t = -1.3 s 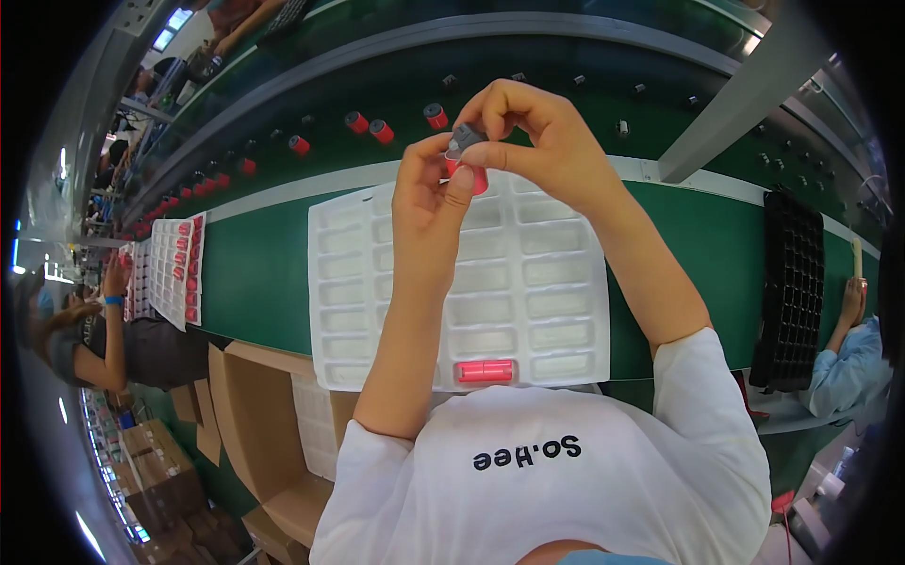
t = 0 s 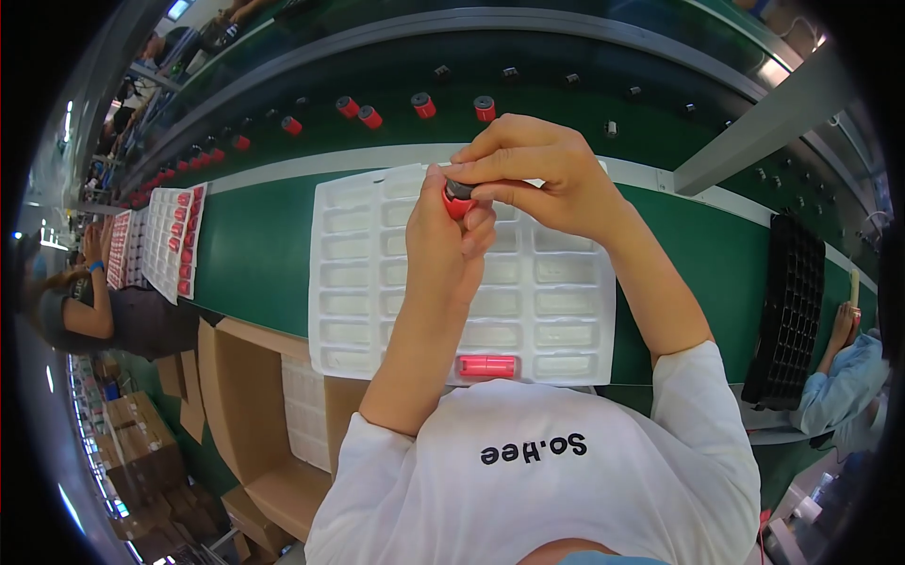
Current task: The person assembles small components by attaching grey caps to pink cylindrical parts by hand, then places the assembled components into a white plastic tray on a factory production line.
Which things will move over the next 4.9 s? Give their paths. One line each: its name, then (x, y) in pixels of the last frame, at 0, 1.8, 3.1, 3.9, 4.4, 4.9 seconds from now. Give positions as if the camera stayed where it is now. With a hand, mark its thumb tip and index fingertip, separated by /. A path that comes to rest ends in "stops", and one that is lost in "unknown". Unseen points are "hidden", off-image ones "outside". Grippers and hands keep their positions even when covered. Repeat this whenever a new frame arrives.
pink cylinder: (457, 203) (494, 93) stops
grey cap: (460, 188) (495, 83) stops
pink cylinder: (502, 366) (501, 372) (462, 184) (564, 115) stops
grey cap: hidden hidden (458, 160) (568, 104) stops
pink cylinder: (474, 366) (474, 366) (474, 366) (479, 373) (517, 247) (502, 184)
grey cap: hidden hidden hidden hidden (593, 102) (523, 150)
left hand: (430, 166)/(468, 178) (501, 385)/(516, 372) (480, 181)/(460, 164) (474, 378)/(485, 369) (513, 247)/(516, 221) (458, 158)/(506, 167)
right hand: (479, 193)/(455, 172) (555, 123)/(566, 106) (476, 179)/(473, 157) (621, 125)/(632, 112) (598, 95)/(593, 90) (540, 163)/(534, 144)

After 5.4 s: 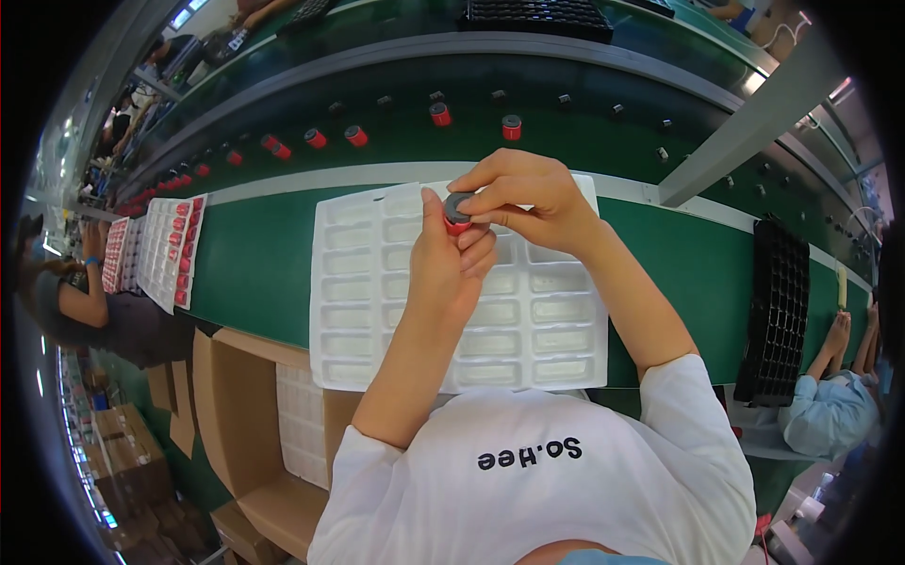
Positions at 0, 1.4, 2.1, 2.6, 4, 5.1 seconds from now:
empty white plastic tray: (460, 287) (460, 287) (461, 272) (100, 375) hidden hidden
empty white plastic tray: (301, 421) (301, 421) (301, 421) (301, 421) (347, 414) (358, 412)
pink cylinder: (455, 222) hidden (551, 120) stops
grey cap: (458, 206) hidden (552, 110) stops
left hand: (422, 189)/(470, 209) (387, 242)/(380, 230) (344, 297)/(324, 280) (156, 538)/(144, 516) (316, 457)/(316, 468) (335, 466)/(337, 465)
right hand: (478, 211)/(470, 208) (563, 122)/(569, 116) (588, 104)/(589, 96) (585, 119)/(580, 116) (470, 224)/(462, 231) (453, 253)/(443, 258)

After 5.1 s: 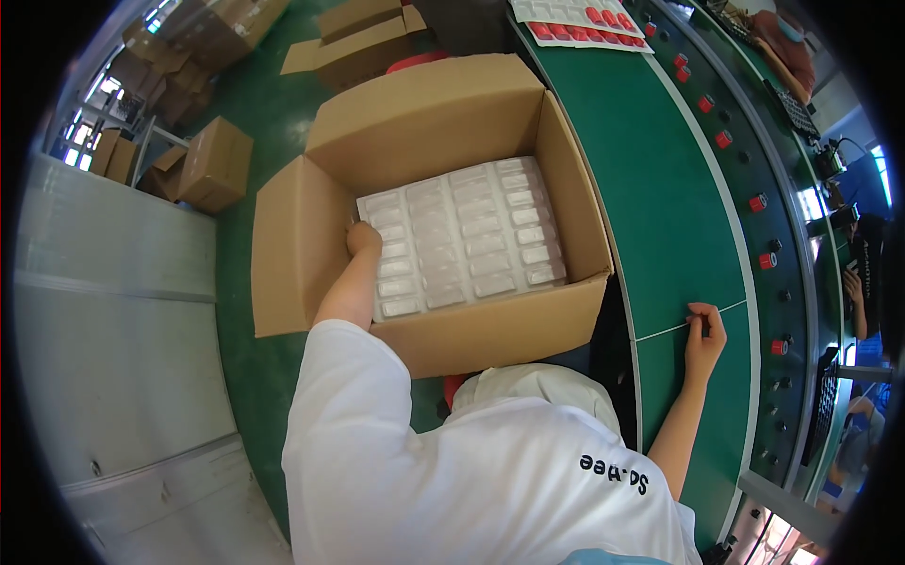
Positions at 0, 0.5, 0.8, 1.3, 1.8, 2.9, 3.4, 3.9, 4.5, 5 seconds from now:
empty white plastic tray: (457, 237) (450, 243) (433, 232) (380, 178) hidden hidden hidden hidden hidden hidden
white tray of pink cylinders: hidden hidden hidden (520, 276) (520, 276) (520, 276) (520, 276) (453, 251) (466, 249) (462, 252)
left hand: (364, 225)/(363, 226) (379, 222)/(372, 227) (349, 202)/(344, 205) (257, 164)/(253, 134) unknown
right hand: (697, 315)/(692, 308) (694, 323)/(692, 316) (684, 317)/(683, 309) (681, 304)/(679, 299) (674, 294)/(670, 289) (676, 309)/(674, 307) (689, 320)/(686, 317) (503, 220)/(516, 215) (538, 226)/(544, 234) (532, 226)/(557, 207)

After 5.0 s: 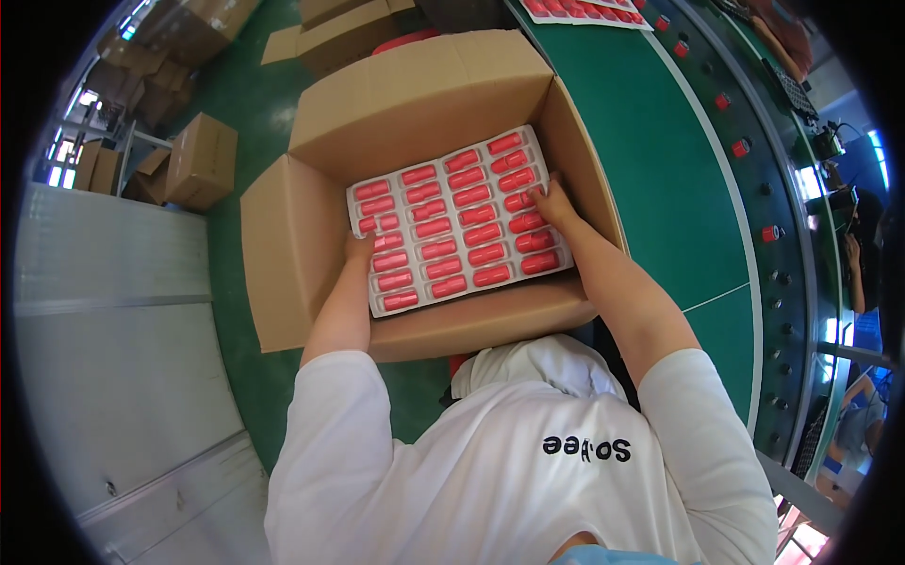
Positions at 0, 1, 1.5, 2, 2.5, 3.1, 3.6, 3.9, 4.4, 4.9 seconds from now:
white tray of pink cylinders: (455, 222) (470, 226) (496, 236) (491, 286) (497, 262) (472, 297) stops
pink cylinder: hidden hidden hidden hidden hidden hidden hidden (518, 264) (465, 271) (467, 252)
grey cap: hidden hidden hidden hidden hidden hidden (636, 319) (619, 291) (505, 240) (501, 252)
left hand: (373, 227)/(359, 228) (336, 212)/(334, 208) (328, 190)/(327, 182) (427, 132)/(428, 128) (466, 127)/(461, 127) (550, 229)/(571, 224) (568, 241)/(592, 231) (531, 266)/(563, 250) (482, 274)/(509, 235) (490, 263)/(504, 233)
right hand: (524, 189)/(546, 172) (568, 186)/(591, 165) (626, 213)/(646, 196) (600, 358)/(616, 351) (590, 369)/(604, 377) (643, 247)/(650, 244) (633, 324)/(641, 322) (609, 317)/(620, 302) (502, 256)/(514, 250) (499, 265)/(508, 253)

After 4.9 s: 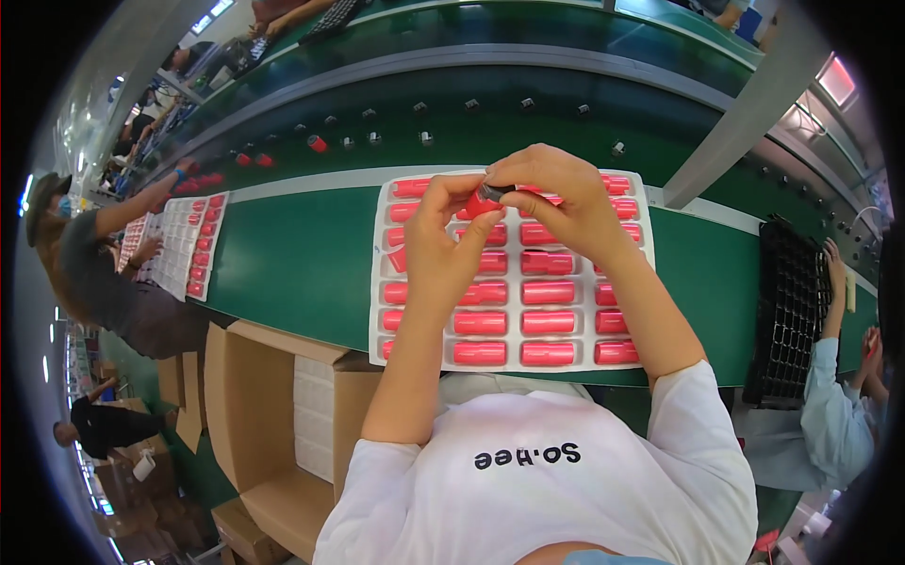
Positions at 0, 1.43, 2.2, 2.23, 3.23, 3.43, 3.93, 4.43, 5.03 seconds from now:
pink cylinder: (481, 206) (454, 119) stops
grey cap: (493, 191) (452, 110) stops
pink cylinder: hidden (514, 206) (572, 180) (573, 178) (555, 181) (561, 175) (557, 182) (560, 185) (533, 113)
grey cap: hidden (607, 140) (585, 157) (586, 153) (561, 170) (578, 157) (563, 174) (561, 176) hidden
left hand: (499, 210)/(477, 185) (515, 222)/(515, 201) (573, 198)/(558, 175) (573, 197)/(557, 174) (567, 193)/(549, 173) (573, 194)/(553, 172) (570, 200)/(551, 181) (570, 197)/(550, 175) (486, 206)/(488, 186)
right hand: (504, 198)/(497, 182) (603, 148)/(601, 142) (579, 186)/(579, 167) (580, 179)/(580, 159) (562, 186)/(559, 170) (575, 178)/(574, 164) (566, 190)/(564, 173) (566, 193)/(564, 176) (511, 122)/(509, 107)

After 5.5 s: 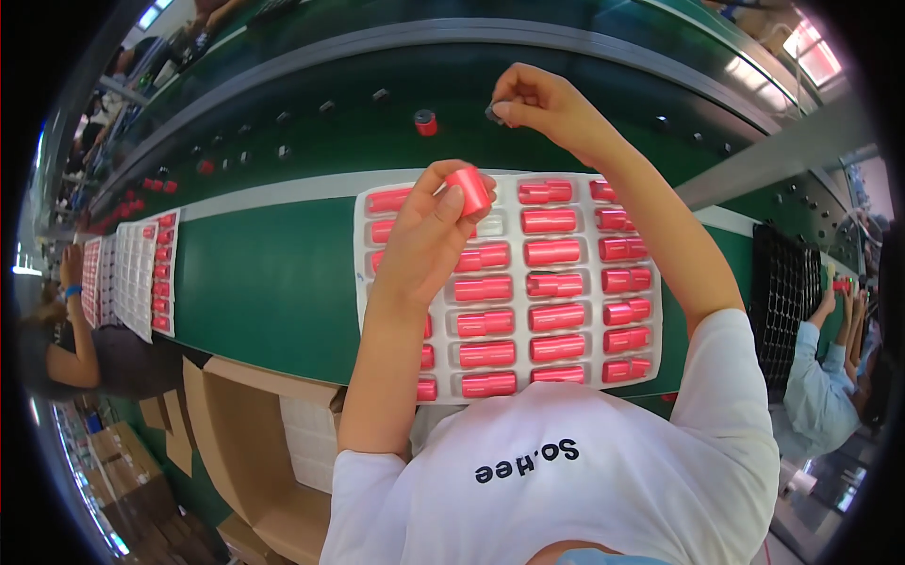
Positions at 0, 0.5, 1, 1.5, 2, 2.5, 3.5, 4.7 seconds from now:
pink cylinder: (468, 191) (540, 207) (539, 220) (547, 209) (532, 136) stops
grey cap: (496, 112) (582, 184) (568, 204) (556, 186) (535, 122) stops
pink cylinder: hidden hidden hidden hidden hidden (465, 220) (505, 222) (522, 248)
grey cap: hidden hidden hidden hidden (622, 113) (602, 105) (551, 215) (537, 252)
left hand: (464, 184)/(469, 169) (529, 212)/(517, 183) (551, 230)/(524, 234) (551, 221)/(540, 239) (488, 255)/(486, 234) (467, 229)/(461, 208) (494, 218)/(504, 200) (534, 235)/(538, 232)
right hand: (497, 112)/(498, 104) (585, 194)/(596, 176) (563, 220)/(565, 193) (543, 206)/(544, 177) (566, 116)/(568, 99) (591, 111)/(590, 96) (565, 234)/(560, 201) (544, 265)/(534, 238)

